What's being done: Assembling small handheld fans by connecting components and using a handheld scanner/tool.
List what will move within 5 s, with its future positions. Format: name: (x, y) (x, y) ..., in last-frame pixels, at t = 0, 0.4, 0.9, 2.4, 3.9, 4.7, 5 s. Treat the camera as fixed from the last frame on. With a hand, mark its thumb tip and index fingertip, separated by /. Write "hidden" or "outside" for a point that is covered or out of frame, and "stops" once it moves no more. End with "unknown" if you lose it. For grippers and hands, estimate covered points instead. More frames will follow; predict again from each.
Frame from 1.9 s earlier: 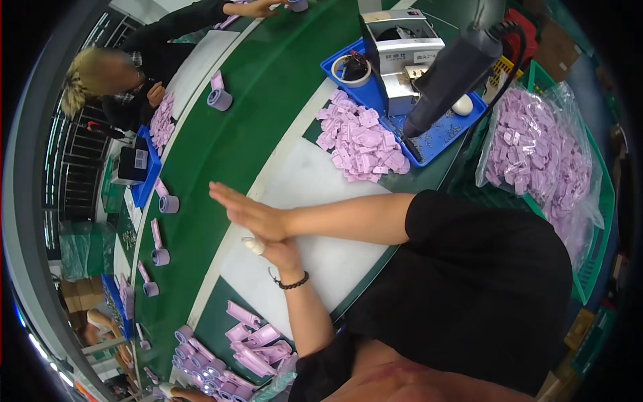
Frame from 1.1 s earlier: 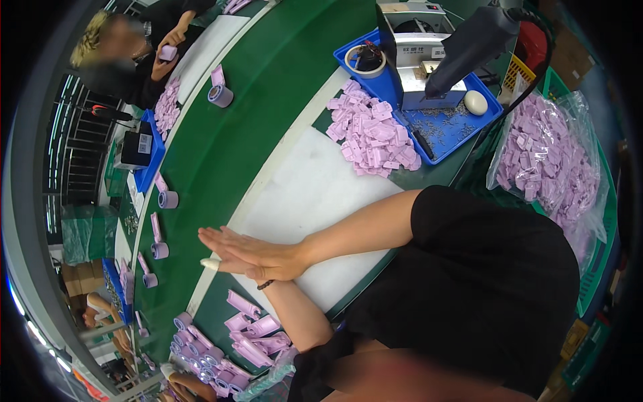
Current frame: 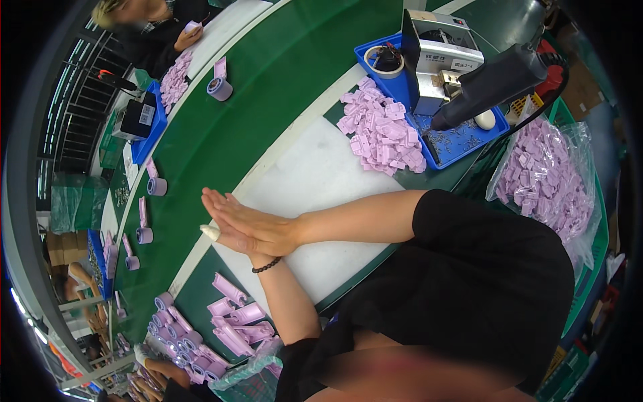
pink fan handle shell: (229, 288) (229, 288) (229, 288) (252, 219) (239, 194) (243, 185) (237, 195)
purple and pink fan head: hidden hidden (313, 6) (313, 6) (313, 6) (263, 37) (194, 131)
left hand: (227, 231)/(219, 192) (251, 202)/(247, 179) (222, 222)/(197, 197) (277, 255)/(277, 229) (241, 192)/(234, 180) (247, 183)/(239, 170) (243, 186)/(238, 169)
right hand: (240, 241)/(214, 211) (237, 186)/(222, 156) (241, 236)/(217, 214) (239, 183)/(230, 184) (223, 76)/(214, 78) (278, 28)/(295, 30) (241, 66)/(243, 71)

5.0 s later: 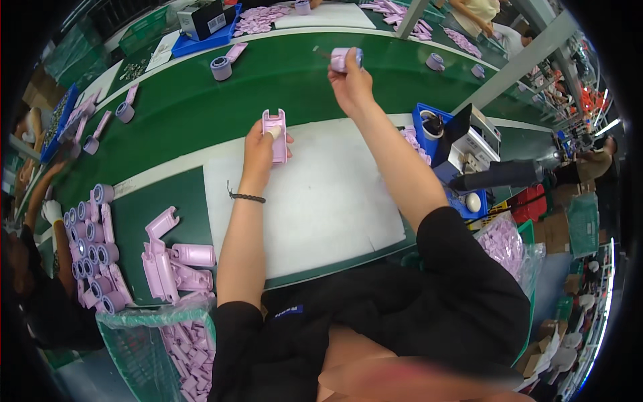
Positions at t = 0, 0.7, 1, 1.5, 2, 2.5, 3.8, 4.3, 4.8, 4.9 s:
pink fan handle shell: (274, 136) (326, 195) (329, 211) (336, 212) (343, 213) (339, 212) (340, 223) (355, 205) (340, 184) (337, 186)
purple and pink fan head: (346, 59) (354, 181) (371, 191) (374, 195) (383, 169) (360, 167) (337, 176) (380, 173) (361, 134) (358, 137)
small pink plastic cover: hidden hidden hidden hidden hidden (423, 179) (340, 194) (356, 202) (333, 164) (331, 166)
left hand: (278, 134)/(281, 118) (330, 205)/(332, 187) (327, 213)/(326, 196) (320, 221)/(318, 207) (331, 205)/(341, 188) (330, 212)/(331, 177) (328, 198)/(321, 162) (340, 196)/(313, 155) (331, 159)/(318, 135) (329, 161)/(314, 134)
right hand: (353, 52)/(345, 56) (339, 185)/(351, 141) (336, 197)/(360, 159) (342, 206)/(363, 178) (352, 189)/(370, 153) (424, 186)/(424, 170) (349, 195)/(339, 177) (345, 214)/(346, 200) (482, 182)/(507, 164) (481, 181)/(490, 151)

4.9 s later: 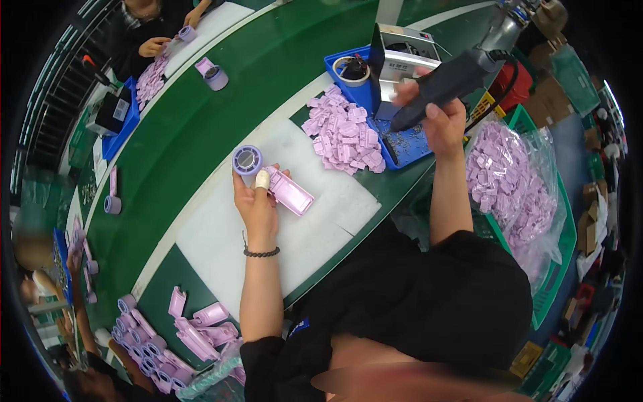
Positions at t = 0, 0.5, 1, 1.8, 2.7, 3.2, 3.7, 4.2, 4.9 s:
pink fan handle shell: (288, 192) (301, 199) (304, 200) (295, 208) (291, 211) (291, 219) (282, 213) (208, 137) (171, 143)
purple and pink fan head: (247, 161) (265, 161) (271, 160) (266, 169) (260, 172) (267, 176) (248, 173) (193, 116) (157, 128)
black electric screwdriver: (444, 86) (487, 65) (434, 45) (355, 124) (297, 134) (372, 124) (441, 88) stops
small pink plastic cover: (272, 178) (283, 183) (286, 183) (297, 184) (301, 183) (303, 182) (291, 176) hidden hidden
left hand: (265, 176)/(241, 159) (276, 181)/(245, 163) (279, 183)/(249, 161) (287, 186)/(262, 165) (285, 185)/(266, 162) (291, 183)/(271, 158) (281, 179)/(257, 160) (228, 181)/(215, 169) (226, 185)/(227, 167)
right hand: (424, 107)/(418, 64) (490, 60)/(477, 42) (425, 29)/(411, 24) (372, 150)/(314, 105) (295, 173)/(263, 141) (379, 146)/(333, 111) (325, 200)/(322, 186) (234, 120)/(239, 128) (223, 161)/(217, 149)

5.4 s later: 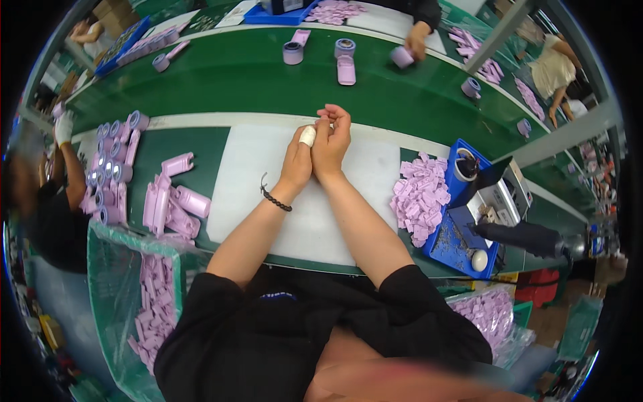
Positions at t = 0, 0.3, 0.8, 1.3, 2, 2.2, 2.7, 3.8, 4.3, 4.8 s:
pink fan handle shell: hidden hidden (163, 203) (138, 183) (327, 108) (318, 106) (345, 116) (352, 126) (350, 126) (342, 125)
left hand: (310, 139)/(323, 129) (265, 148)/(276, 128) (165, 191)/(151, 181) (132, 196)/(128, 183) (314, 112)/(317, 100) (315, 116)/(316, 103) (331, 124)/(336, 106) (339, 130)/(348, 111) (339, 131)/(349, 115) (334, 132)/(342, 114)
right hand: (322, 121)/(325, 108) (318, 123)/(320, 111) (301, 130)/(300, 119) (296, 132)/(290, 123) (331, 112)/(333, 105) (325, 108)/(329, 99) (342, 118)/(342, 110) (360, 124)/(357, 117) (355, 123)/(353, 117) (351, 120)/(347, 115)

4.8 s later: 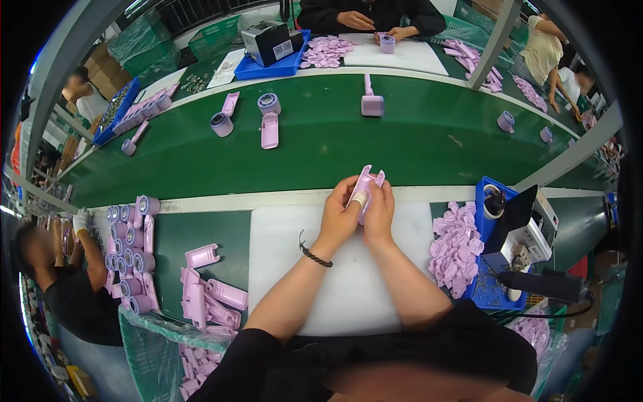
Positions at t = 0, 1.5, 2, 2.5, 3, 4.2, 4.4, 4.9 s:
pink fan handle shell: (364, 192) (347, 200) (343, 199) (334, 197) (355, 195) (375, 247) (369, 256) (372, 287)
purple and pink fan head: (505, 122) (505, 122) (505, 122) (505, 122) (481, 118) (393, 248) (400, 251) (400, 271)
left hand: (357, 201)/(362, 179) (341, 207)/(344, 185) (336, 204)/(339, 181) (332, 190)/(329, 167) (351, 190)/(353, 170) (371, 254)/(382, 238) (370, 263)/(373, 242) (359, 283)/(365, 272)

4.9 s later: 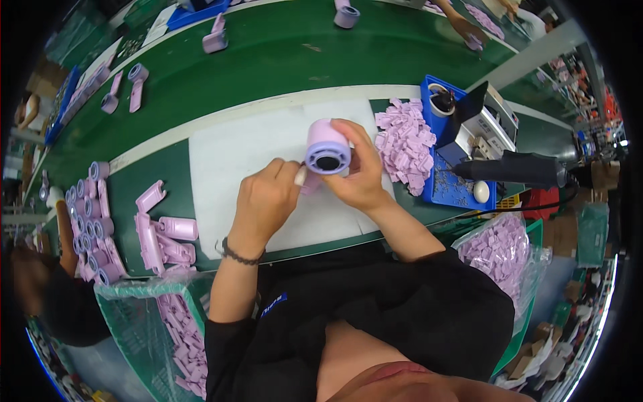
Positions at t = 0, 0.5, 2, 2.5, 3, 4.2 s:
purple and pink fan head: (328, 147) (325, 169) (327, 129) stops
small pink plastic cover: hidden hidden (424, 140) (422, 138) (380, 155) (319, 160)
left hand: (298, 181)/(301, 167) (291, 193)/(294, 178) (302, 177)/(309, 147) (299, 177)/(304, 143) (302, 176)/(306, 141) (308, 180)/(306, 139)
right hand: (320, 165)/(332, 123) (319, 180)/(316, 164) (423, 152)/(423, 137) (421, 148)/(424, 140) (385, 153)/(382, 145) (334, 164)/(322, 152)

